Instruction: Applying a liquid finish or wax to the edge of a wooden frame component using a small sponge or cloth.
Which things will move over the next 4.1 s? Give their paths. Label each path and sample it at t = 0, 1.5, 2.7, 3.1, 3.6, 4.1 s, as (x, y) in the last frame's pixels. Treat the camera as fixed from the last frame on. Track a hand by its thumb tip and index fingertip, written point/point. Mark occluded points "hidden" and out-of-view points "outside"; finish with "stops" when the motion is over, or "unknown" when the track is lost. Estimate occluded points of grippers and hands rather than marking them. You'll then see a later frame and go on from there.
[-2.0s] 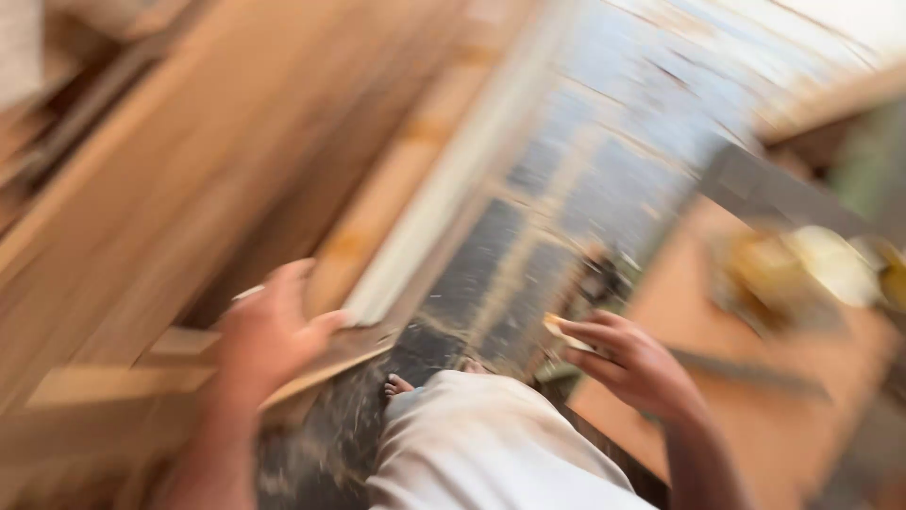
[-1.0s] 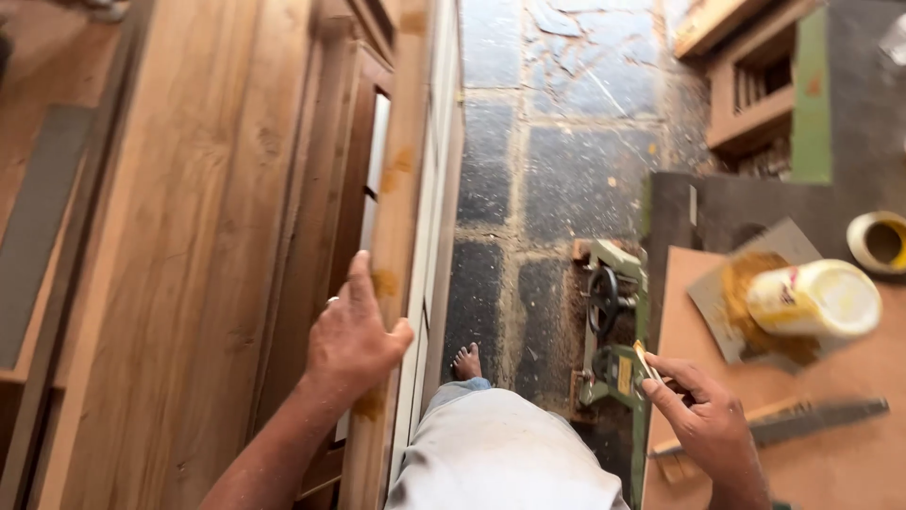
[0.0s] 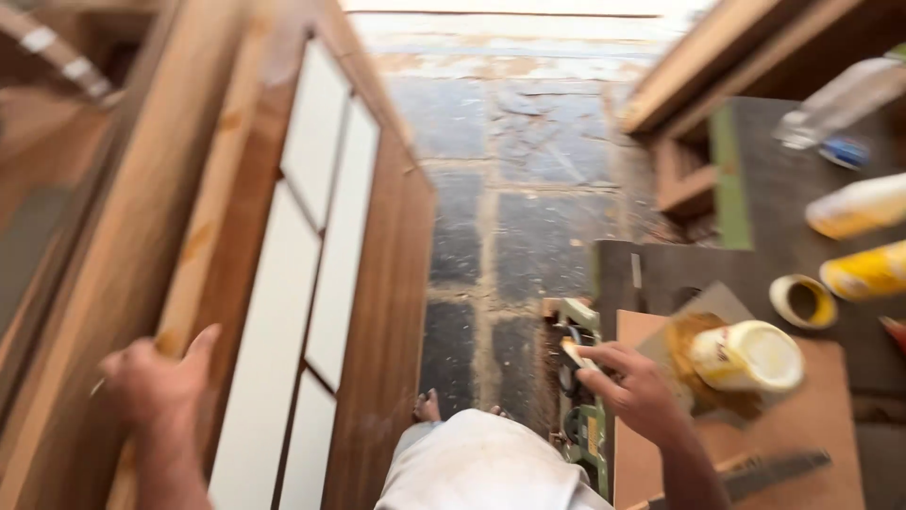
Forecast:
wooden door with white panels: (319, 276) (352, 182) (352, 182) (352, 182) (352, 182) (427, 197)
small flat putty scraper: (578, 354) (588, 427) (621, 428) outside (733, 492) (697, 171)
white jar with yellow stains: (746, 357) (746, 357) (649, 396) (634, 435) (789, 466) hidden
left hand: (214, 336)/(153, 354) (544, 363)/(565, 327) (689, 393)/(724, 363) (631, 446)/(708, 418) (637, 339)/(662, 275) (515, 86)/(497, 55)
right hand: (587, 372)/(586, 347) (586, 451)/(588, 423) (611, 442)/(620, 434) outside (774, 497)/(751, 478) (708, 177)/(700, 170)

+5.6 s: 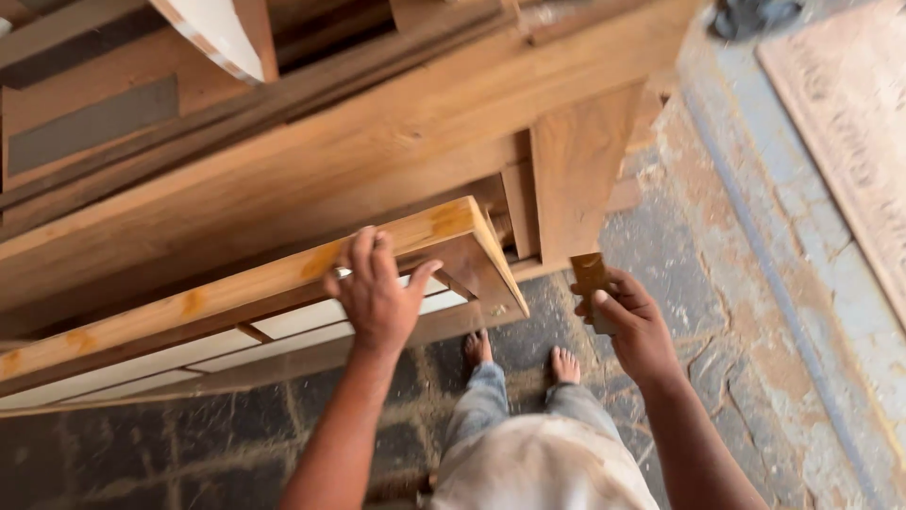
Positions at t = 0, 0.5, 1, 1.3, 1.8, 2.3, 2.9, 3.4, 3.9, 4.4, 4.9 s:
wooden door with white panels: (255, 333) (283, 375) (320, 394) (328, 400) (331, 405) (330, 407) (329, 409) (328, 407) (330, 400) stops
small flat putty scraper: (592, 286) (591, 336) (546, 384) (553, 409) (559, 364) (565, 370) (565, 344) (564, 332) (565, 394) (564, 382) (547, 372)
left hand: (441, 265)/(385, 234) (487, 345)/(424, 318) (489, 387)/(449, 348) (500, 391)/(454, 368) (496, 392)/(455, 374) (498, 390)/(453, 368) (496, 392)/(454, 368) (502, 389)/(454, 364) (505, 383)/(456, 359) stops
right hand: (600, 296)/(591, 273) (615, 346)/(589, 327) (571, 408)/(546, 377) (572, 435)/(547, 400) (579, 383)/(546, 369) (585, 389)/(562, 364) (581, 372)/(557, 344) (575, 354)/(554, 334) (581, 414)/(550, 379) (578, 403)/(545, 369) (559, 398)/(534, 363)

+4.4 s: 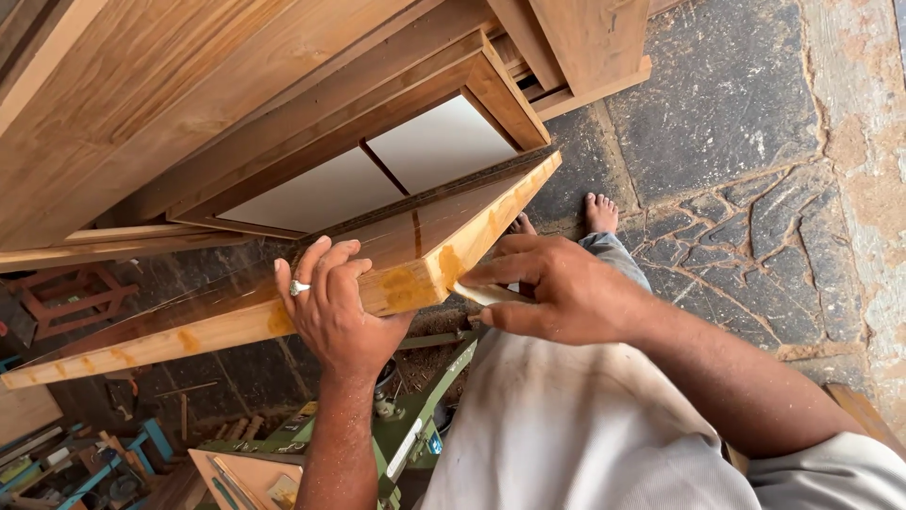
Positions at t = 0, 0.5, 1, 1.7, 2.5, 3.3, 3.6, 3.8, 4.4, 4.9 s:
wooden door with white panels: (266, 303) (262, 305) (261, 304) (387, 258) (384, 257) (380, 253) (378, 251) (378, 251) (379, 248) (387, 240)
small flat putty scraper: (483, 293) (471, 278) (464, 226) (508, 237) (523, 202) (508, 249) (499, 229) (515, 231) (523, 210) (516, 227)
right hand: (492, 320)/(464, 278) (478, 310)/(461, 266) (488, 243)/(449, 242) (511, 255)/(502, 225) (535, 219)/(513, 205) (519, 263)/(505, 246) (503, 248)/(497, 224) (524, 245)/(509, 227) (546, 223)/(514, 218) (528, 241)/(511, 223)

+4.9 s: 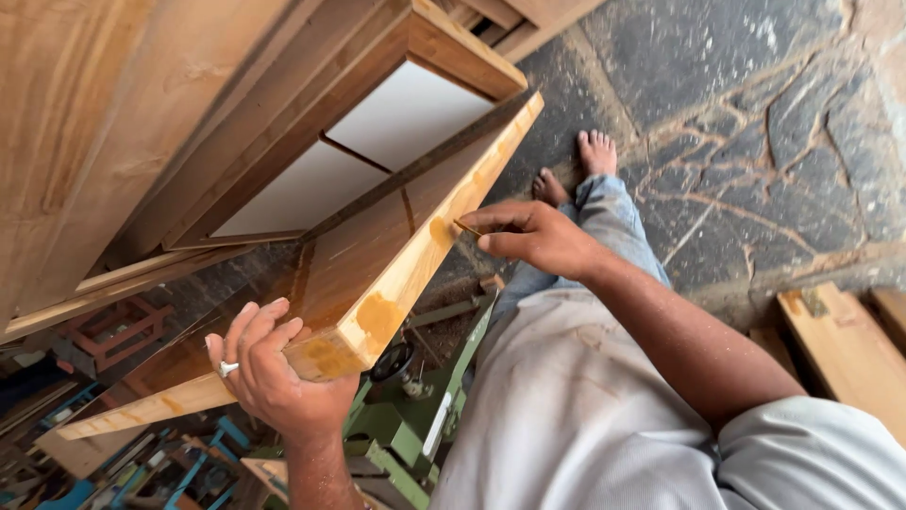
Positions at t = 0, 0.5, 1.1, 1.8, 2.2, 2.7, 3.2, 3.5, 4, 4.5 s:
wooden door with white panels: (314, 290) (320, 299) (341, 266) (329, 264) (331, 260) (334, 263) stops
small flat putty scraper: (469, 229) (477, 246) (503, 178) (484, 196) (486, 172) (492, 181) (496, 170) (480, 157) (491, 187) (485, 193)
left hand: (367, 321)/(299, 326) (369, 329)/(302, 332) (355, 331)/(287, 325) (271, 366)/(282, 351) (276, 351)/(276, 343) (278, 337)/(270, 337) (275, 341)/(278, 341) (275, 344)/(273, 345) (261, 352)/(270, 345) (274, 362)/(269, 354)
right hand: (484, 245)/(465, 224) (493, 263)/(471, 243) (515, 188)/(499, 172) (486, 215)/(479, 189) (495, 184)/(469, 184) (501, 195)/(485, 174) (503, 182)/(482, 162) (506, 163)/(473, 172) (499, 202)/(484, 181) (495, 204)/(484, 190)

